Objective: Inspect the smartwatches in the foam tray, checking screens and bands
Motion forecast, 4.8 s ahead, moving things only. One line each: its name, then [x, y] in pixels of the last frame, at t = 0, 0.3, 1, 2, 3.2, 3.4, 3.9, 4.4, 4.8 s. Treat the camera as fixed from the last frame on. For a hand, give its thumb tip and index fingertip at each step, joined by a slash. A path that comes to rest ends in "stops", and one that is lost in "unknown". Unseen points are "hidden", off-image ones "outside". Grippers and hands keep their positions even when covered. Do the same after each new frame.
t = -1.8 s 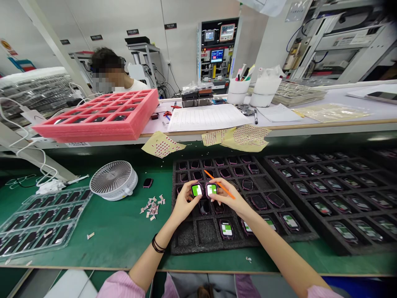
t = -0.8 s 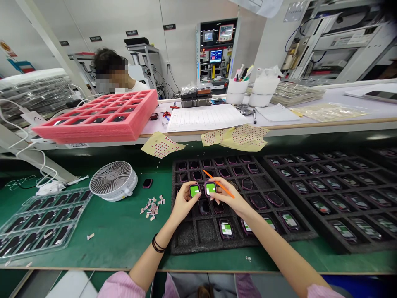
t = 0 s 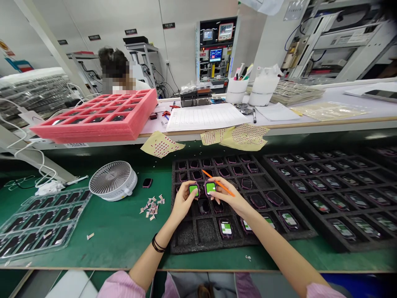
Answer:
orange stick tool: [218, 183] [219, 183] [220, 182] [227, 204] [236, 199] [237, 204] [235, 205] stops
purple smartwatch: [194, 190] [194, 190] [196, 191] [203, 209] [202, 204] [202, 204] [202, 204] [203, 205] [205, 207]
purple smartwatch: [211, 188] [213, 188] [211, 188] [211, 208] [206, 202] [207, 203] [206, 203] [207, 204] [209, 206]
left hand: [198, 189]/[196, 184] [197, 188]/[195, 183] [204, 199]/[198, 183] [210, 215]/[213, 198] [208, 212]/[206, 195] [207, 212]/[205, 195] [207, 212]/[206, 195] [208, 214]/[206, 196] [209, 215]/[208, 197]
right hand: [210, 193]/[209, 182] [210, 193]/[210, 183] [215, 182]/[209, 181] [213, 212]/[205, 199] [234, 189]/[226, 203] [235, 191]/[222, 204] [228, 193]/[218, 206] [222, 195]/[215, 209] [223, 196]/[215, 210]

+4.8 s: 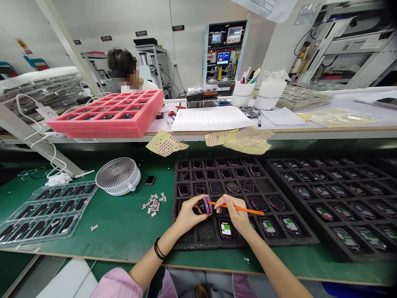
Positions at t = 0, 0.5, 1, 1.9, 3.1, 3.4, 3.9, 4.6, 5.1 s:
orange stick tool: [236, 208] [234, 209] [226, 213] [239, 217] [256, 225] [255, 229] [244, 190] [237, 188] [238, 189]
purple smartwatch: [205, 206] [204, 205] [205, 206] [193, 203] [187, 229] stops
purple smartwatch: [210, 205] [209, 204] [212, 204] [216, 206] hidden hidden [209, 228] stops
purple smartwatch: [226, 228] [226, 228] [226, 228] [226, 228] [228, 229] [228, 227] [214, 185] [207, 188] [208, 188]
purple smartwatch: [248, 228] [248, 228] [248, 228] hidden [245, 227] [246, 228] [228, 186] [221, 187] [223, 189]
left hand: [209, 214]/[209, 197] [209, 214]/[209, 197] [209, 213]/[212, 196] [197, 210]/[191, 194] [222, 233]/[222, 223] [225, 236]/[226, 222] [218, 193]/[212, 179] [209, 188]/[208, 182] [209, 187]/[209, 182]
right hand: [224, 196]/[215, 209] [222, 198]/[215, 211] [206, 212]/[223, 210] [220, 206]/[232, 212] [247, 215]/[244, 215] [245, 218]/[239, 220] [230, 190]/[225, 182] [223, 187]/[219, 181] [223, 187]/[220, 184]

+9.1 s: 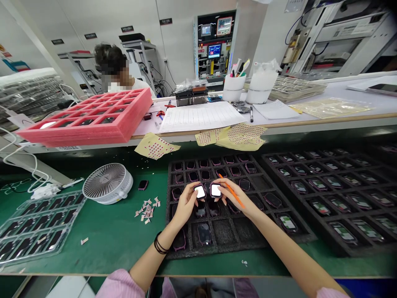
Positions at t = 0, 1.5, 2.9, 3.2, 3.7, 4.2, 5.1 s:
orange stick tool: [231, 190] [234, 190] [237, 191] [233, 202] [238, 219] [236, 219] [249, 217]
purple smartwatch: [200, 191] [198, 193] [200, 192] [210, 204] [209, 215] [210, 216] [206, 205]
purple smartwatch: [216, 190] [220, 190] [220, 192] [218, 203] [217, 214] [218, 215] [211, 203]
left hand: [199, 190]/[200, 183] [204, 194]/[200, 187] [207, 200]/[201, 182] [213, 212]/[216, 196] [217, 222]/[218, 204] [218, 224]/[219, 206] [212, 213]/[210, 196]
right hand: [218, 188]/[214, 184] [215, 194]/[217, 185] [220, 186]/[217, 184] [218, 196]/[211, 190] [217, 220]/[208, 199] [216, 221]/[209, 205] [242, 203]/[225, 210]

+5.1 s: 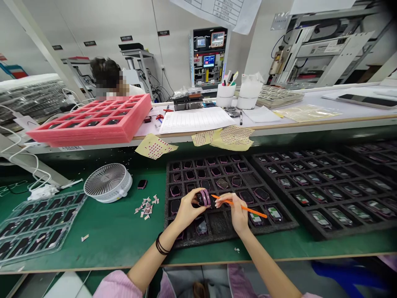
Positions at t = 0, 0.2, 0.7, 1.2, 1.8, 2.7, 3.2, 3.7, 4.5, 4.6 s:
orange stick tool: [239, 206] [238, 207] [237, 207] [237, 208] [236, 208] [235, 211] [243, 210] [247, 220] [286, 209] [283, 208]
purple smartwatch: [202, 199] [202, 200] [202, 201] [203, 201] [203, 202] [207, 204] [205, 200] [218, 220] stops
purple smartwatch: [207, 197] [207, 198] [207, 199] [208, 199] [209, 200] [216, 205] [224, 204] [234, 215] hidden hidden
left hand: [207, 206]/[206, 191] [207, 207]/[207, 192] [206, 207]/[207, 192] [208, 208]/[209, 192] [207, 208]/[208, 193] [218, 215]/[215, 196] [211, 207]/[205, 193] [220, 228]/[216, 212] [249, 222]/[249, 217] [255, 221]/[253, 213]
right hand: [233, 195]/[219, 202] [230, 195]/[216, 204] [228, 195]/[215, 204] [227, 197]/[214, 207] [229, 198]/[215, 203] [216, 206]/[228, 209] [226, 202]/[236, 210] [231, 209]/[241, 218] [272, 202]/[273, 207] [273, 201]/[273, 204]

